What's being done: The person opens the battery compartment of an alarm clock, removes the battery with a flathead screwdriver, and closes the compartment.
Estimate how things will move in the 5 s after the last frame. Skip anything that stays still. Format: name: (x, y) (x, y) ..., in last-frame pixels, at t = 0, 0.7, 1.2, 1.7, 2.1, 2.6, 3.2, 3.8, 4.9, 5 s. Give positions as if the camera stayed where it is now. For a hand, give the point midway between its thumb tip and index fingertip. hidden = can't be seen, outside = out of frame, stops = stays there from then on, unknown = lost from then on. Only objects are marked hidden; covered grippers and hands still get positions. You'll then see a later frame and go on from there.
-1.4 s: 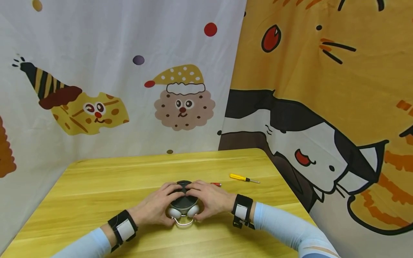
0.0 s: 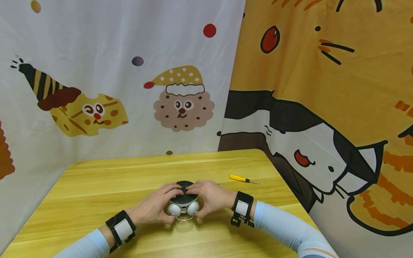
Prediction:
white twin-bell alarm clock: (183, 199) (183, 195) (183, 192) (182, 189) (181, 187) (181, 185) (181, 185) (182, 188) (185, 190) (185, 190)
left hand: (180, 207) (181, 198) (180, 190) (179, 188) stops
right hand: (192, 206) (193, 198) (192, 191) (191, 187) (190, 182) (189, 182) (190, 184) (191, 184) stops

